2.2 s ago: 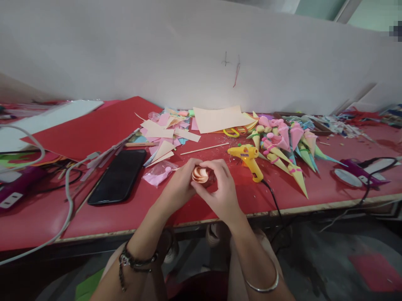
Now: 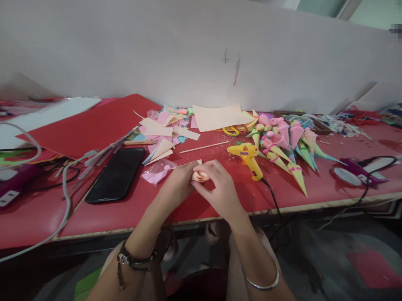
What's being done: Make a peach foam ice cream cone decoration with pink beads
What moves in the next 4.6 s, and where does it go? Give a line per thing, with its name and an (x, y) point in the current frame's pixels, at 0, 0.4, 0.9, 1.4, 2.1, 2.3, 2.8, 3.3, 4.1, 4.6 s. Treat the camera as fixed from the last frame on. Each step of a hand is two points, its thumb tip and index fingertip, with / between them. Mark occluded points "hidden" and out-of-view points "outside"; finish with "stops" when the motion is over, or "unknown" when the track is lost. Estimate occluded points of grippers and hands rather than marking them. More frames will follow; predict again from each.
peach foam swirl topping: (201, 176) (202, 174) (206, 169) (205, 172) (205, 171) (208, 171) (209, 172) (211, 171) (221, 166) (222, 165)
left hand: (192, 182)/(199, 179) (201, 182)/(201, 179) (201, 176)/(207, 167) (201, 169)/(204, 167) (203, 170)/(204, 165) (203, 171)/(204, 167) (203, 170)/(204, 166) (193, 163)/(198, 159) (189, 171)/(194, 167) (198, 168)/(199, 162)
right hand: (196, 180)/(192, 173) (198, 178)/(196, 174) (203, 175)/(202, 168) (201, 177)/(195, 164) (202, 176)/(197, 168) (203, 174)/(197, 168) (204, 174)/(199, 169) (207, 172)/(202, 168) (214, 168)/(216, 162) (217, 167)/(220, 161)

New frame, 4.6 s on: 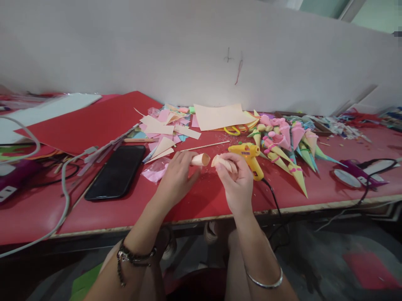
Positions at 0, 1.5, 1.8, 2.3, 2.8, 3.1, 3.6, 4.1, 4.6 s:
peach foam swirl topping: (224, 164) (217, 169) (218, 169) (217, 170) (217, 168) (218, 168) (219, 169) (220, 171) (222, 172)
peach foam cone: (199, 161) (200, 164) (200, 164) (200, 164) (202, 164) (203, 166) stops
right hand: (218, 165)/(222, 160) (210, 170)/(210, 167) (210, 171)/(210, 167) (209, 172)/(209, 169) (210, 171)/(210, 160) (210, 171)/(210, 161) (216, 169)/(211, 167) stops

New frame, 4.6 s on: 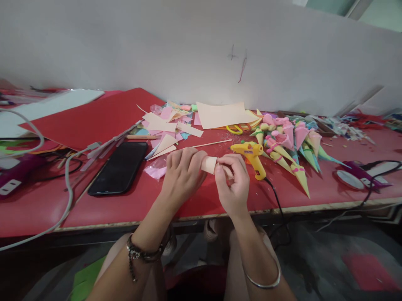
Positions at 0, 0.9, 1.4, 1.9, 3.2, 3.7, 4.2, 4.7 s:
peach foam swirl topping: (225, 170) (225, 167) (225, 166) (228, 165) (214, 161) (218, 164) (218, 161) (220, 162)
peach foam cone: (209, 165) (209, 164) (209, 164) (213, 165) (209, 175) (211, 177) (210, 176) (210, 173)
left hand: (206, 165)/(206, 157) (207, 165)/(206, 155) (207, 165)/(206, 154) (207, 167)/(210, 154) (222, 180)/(220, 184) (218, 190)/(211, 189) (224, 187)/(207, 193) (219, 181)/(206, 190)
right hand: (220, 167)/(217, 166) (218, 166)/(217, 163) (219, 167)/(220, 163) (224, 164)/(222, 158) (207, 174)/(204, 160) (207, 176)/(207, 167) (212, 175)/(203, 158) (220, 170)/(216, 153)

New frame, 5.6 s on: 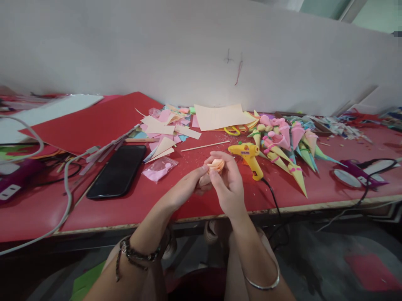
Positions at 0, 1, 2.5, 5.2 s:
peach foam swirl topping: (217, 165) (218, 163) (217, 167) (226, 171)
left hand: (209, 164)/(201, 181) (219, 177)/(218, 162) (209, 167)/(210, 171) (216, 182)/(220, 182)
right hand: (212, 171)/(212, 156) (211, 170)/(213, 154) (209, 173)/(211, 164) (207, 168)/(207, 170)

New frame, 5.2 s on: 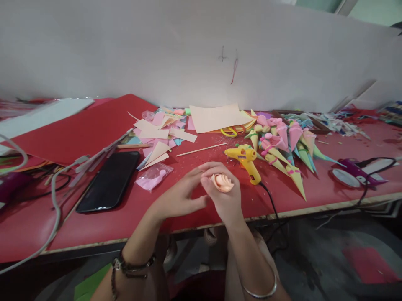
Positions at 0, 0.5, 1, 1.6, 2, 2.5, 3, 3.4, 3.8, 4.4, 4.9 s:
peach foam swirl topping: (222, 181) (200, 202) (203, 197) (211, 179) (210, 178) (212, 166) (218, 178) (223, 189) (226, 189) stops
peach foam cone: hidden hidden hidden hidden (204, 194) (207, 179) hidden hidden hidden hidden hidden
left hand: (212, 191)/(217, 191) (204, 190)/(182, 194) unknown
right hand: (202, 179)/(202, 181) (179, 201)/(185, 204) (182, 198)/(187, 195) (196, 181)/(200, 173) (196, 182)/(199, 167) (200, 179)/(198, 166) (197, 180)/(199, 179) (200, 182)/(206, 192) (201, 182)/(209, 191) stops

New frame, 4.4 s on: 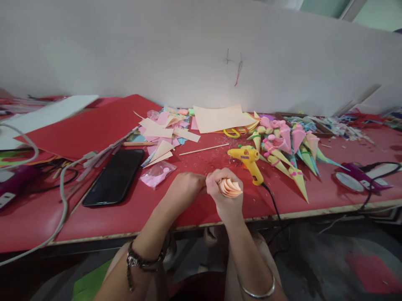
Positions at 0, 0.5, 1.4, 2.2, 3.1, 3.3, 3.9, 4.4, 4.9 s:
peach foam swirl topping: (231, 188) (231, 188) (220, 176) (216, 168) (222, 153) (222, 153) (215, 156) (219, 167) (220, 162)
peach foam cone: hidden hidden hidden (209, 179) (210, 171) (211, 171) (208, 172) (208, 174) (211, 173)
left hand: (203, 182)/(198, 196) (205, 181)/(199, 195) (201, 183)/(198, 194) (214, 193)/(211, 204) (213, 189)/(206, 204) (214, 188)/(205, 203) (213, 188)/(203, 201) (209, 182)/(200, 191) (214, 188)/(200, 195)
right hand: (206, 179)/(213, 189) (207, 178)/(215, 190) (200, 179)/(204, 176) (206, 181)/(204, 168) (217, 172)/(213, 160) (219, 172)/(216, 160) (221, 171)/(215, 167) (208, 173)/(216, 154) (209, 173)/(210, 162)

